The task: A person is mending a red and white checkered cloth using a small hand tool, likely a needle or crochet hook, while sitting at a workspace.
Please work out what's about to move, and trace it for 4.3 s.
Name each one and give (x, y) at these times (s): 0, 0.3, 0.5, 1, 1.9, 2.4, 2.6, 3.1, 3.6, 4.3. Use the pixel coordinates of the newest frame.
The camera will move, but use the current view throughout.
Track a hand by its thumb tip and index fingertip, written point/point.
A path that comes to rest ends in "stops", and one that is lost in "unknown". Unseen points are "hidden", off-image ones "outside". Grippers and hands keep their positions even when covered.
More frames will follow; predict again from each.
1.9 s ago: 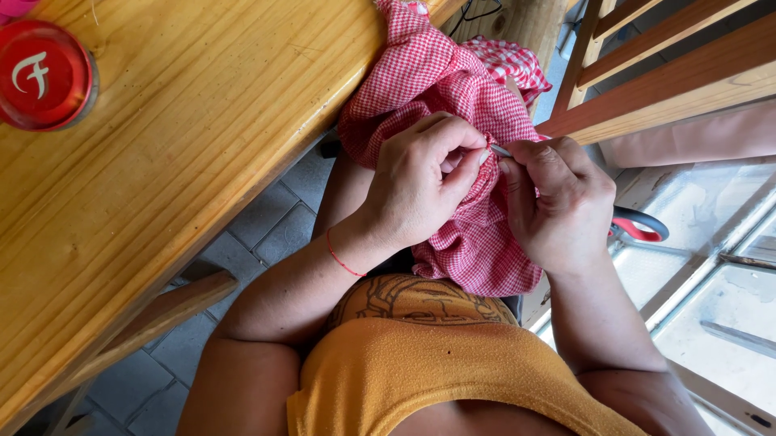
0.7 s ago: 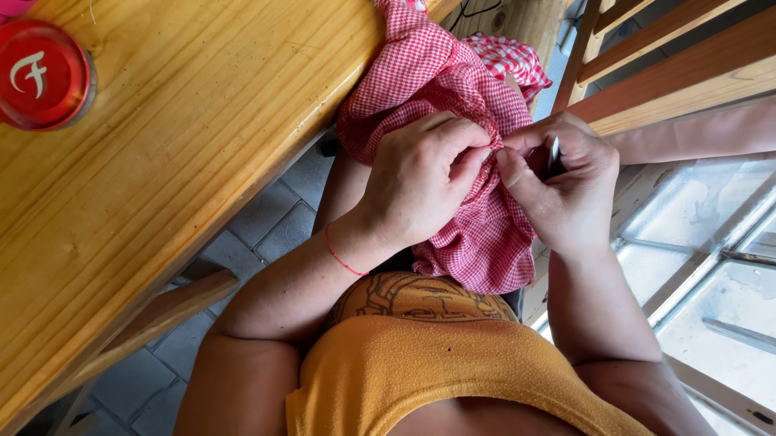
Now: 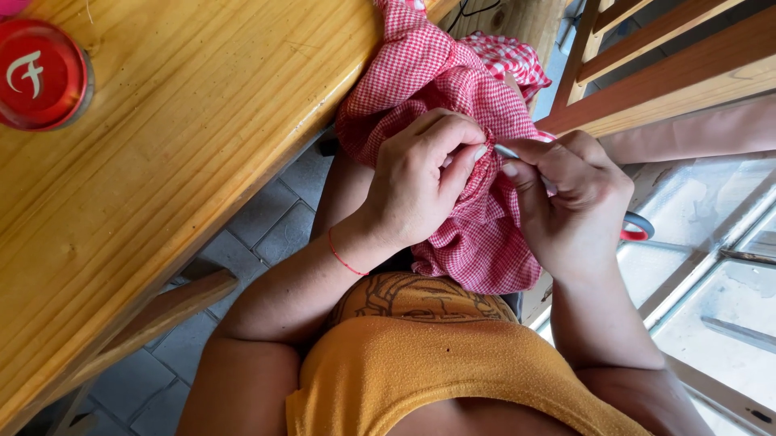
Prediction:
scissors with red and gray handles: (549, 183) (547, 179) (547, 178) (542, 177) (547, 179) (545, 168) (542, 168) (539, 169) (540, 150) (547, 170)
right hand: (508, 159)/(508, 138) (500, 157)/(513, 155) (502, 154)/(514, 151) (499, 152)/(509, 145) (500, 157)/(499, 150) (487, 168)/(500, 162) (482, 150)/(494, 152) (486, 150)/(492, 150) (524, 144)/(530, 82) (513, 149)/(522, 153)

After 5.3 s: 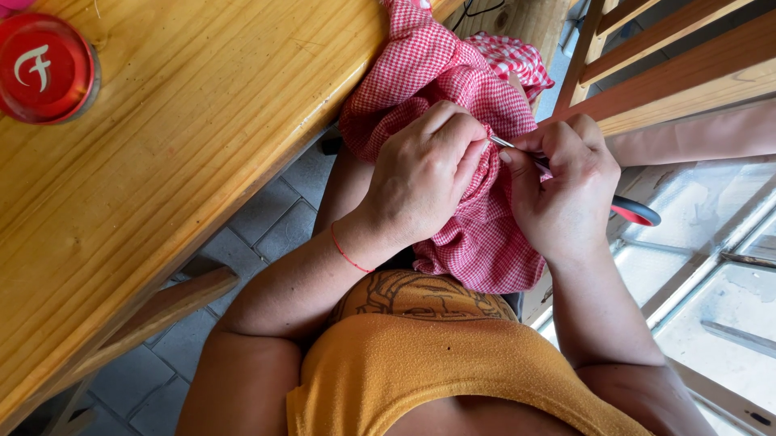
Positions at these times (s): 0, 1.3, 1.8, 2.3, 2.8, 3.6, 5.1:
scissors with red and gray handles: (544, 166) (544, 157) (545, 160) (547, 161) (567, 179) (542, 167) (553, 152)
right hand: (508, 144)/(522, 150) (496, 141)/(505, 148) (499, 142)/(503, 151) (501, 139)/(504, 148) (527, 148)/(530, 115) (502, 146)/(512, 145) (515, 138)/(513, 131)

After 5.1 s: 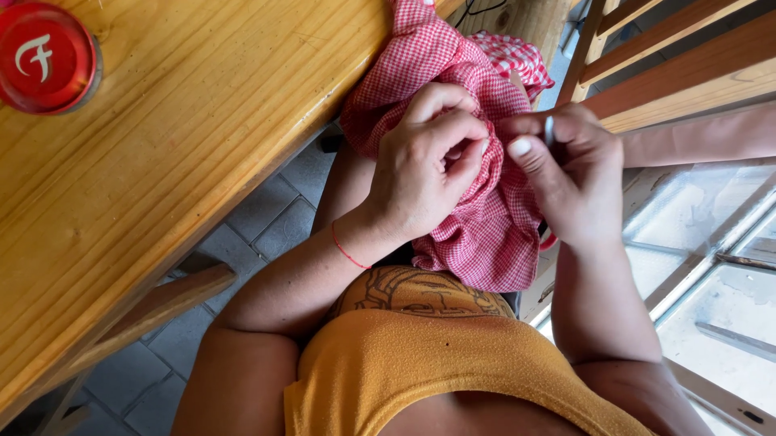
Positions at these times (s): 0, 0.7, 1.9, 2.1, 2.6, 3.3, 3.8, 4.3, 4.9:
scissors with red and gray handles: (553, 150) (547, 159) (547, 170) (545, 170) (543, 167) (554, 153) (550, 153) (542, 161) (563, 175)
left hand: (481, 135)/(477, 137) (493, 141)/(495, 134) (484, 133)/(483, 142) (486, 135)/(483, 144) (488, 135)/(482, 147) (483, 136)/(483, 143) (480, 138)/(483, 142) (484, 140)/(485, 140) (482, 134)/(481, 145)
right hand: (515, 136)/(514, 129) (490, 144)/(508, 142) (503, 147)/(517, 153) (502, 145)/(518, 151) (507, 143)/(517, 134) (525, 128)/(524, 127) (502, 132)/(512, 145) (496, 140)/(507, 144) (532, 147)/(542, 105)

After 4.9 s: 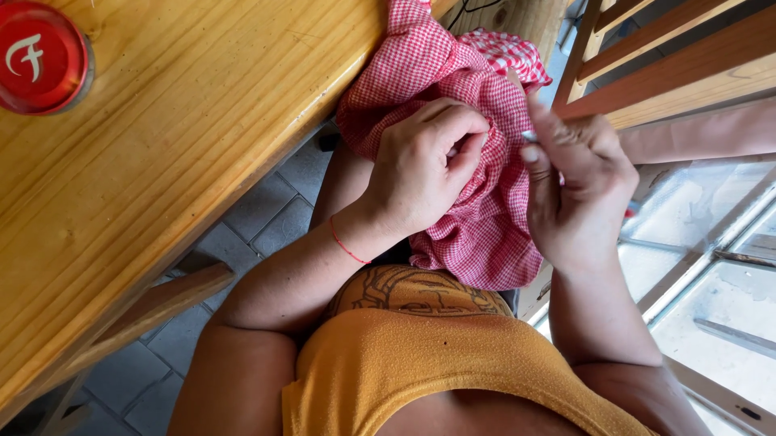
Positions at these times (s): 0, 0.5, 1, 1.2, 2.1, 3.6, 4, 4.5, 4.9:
scissors with red and gray handles: (561, 173) (546, 168) (539, 168) (538, 169) (543, 163) (545, 166) (542, 165) (538, 168) (544, 163)
right hand: (530, 145)/(540, 102) (505, 139)/(517, 139) (501, 139)/(518, 143) (506, 141)/(516, 142) (504, 134)/(508, 138) (511, 145)/(517, 142) (503, 138)/(519, 141) (501, 139)/(511, 142) (508, 138)/(514, 142)

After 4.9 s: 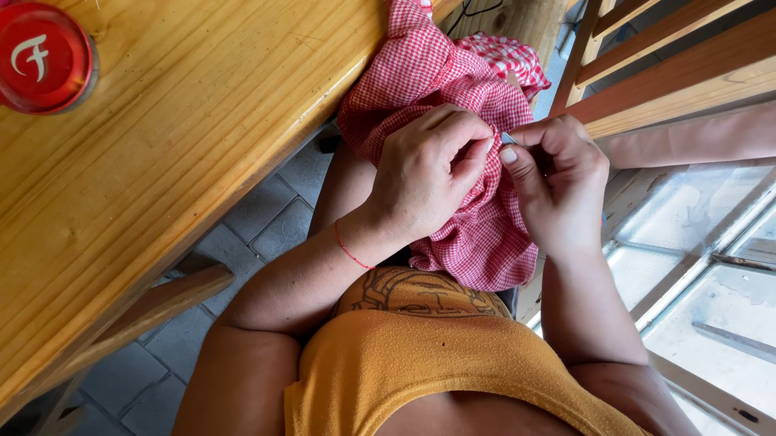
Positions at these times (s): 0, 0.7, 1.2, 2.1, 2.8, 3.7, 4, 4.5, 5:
scissors with red and gray handles: (542, 166) (556, 154) (554, 160) (551, 177) (543, 171) (556, 151) (550, 153) (548, 157) (540, 154)
right hand: (507, 141)/(513, 145) (502, 133)/(515, 144) (489, 146)/(506, 143) (516, 152)/(515, 146) (506, 149)/(521, 151) (518, 137)/(519, 136) (501, 139)/(513, 144) (497, 140)/(507, 142) (506, 127)/(506, 127)

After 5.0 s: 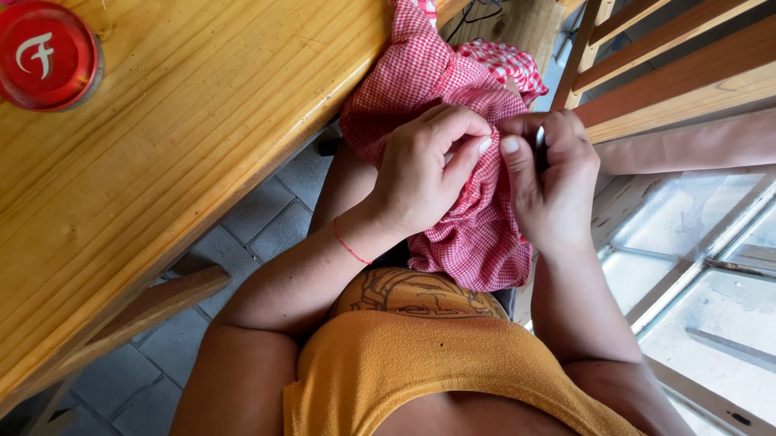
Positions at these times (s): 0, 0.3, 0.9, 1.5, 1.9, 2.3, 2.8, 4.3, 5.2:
scissors with red and gray handles: (541, 156) (549, 173) (543, 172) (547, 163) (552, 156) (549, 160) (546, 160) (539, 169) (552, 159)
right hand: (508, 129)/(508, 129) (509, 148)/(512, 136) (503, 146)/(520, 149) (516, 139)/(524, 140) (503, 136)/(512, 142) (498, 141)/(508, 145) (505, 136)/(513, 141) (511, 141)/(520, 144) (493, 140)/(506, 146)

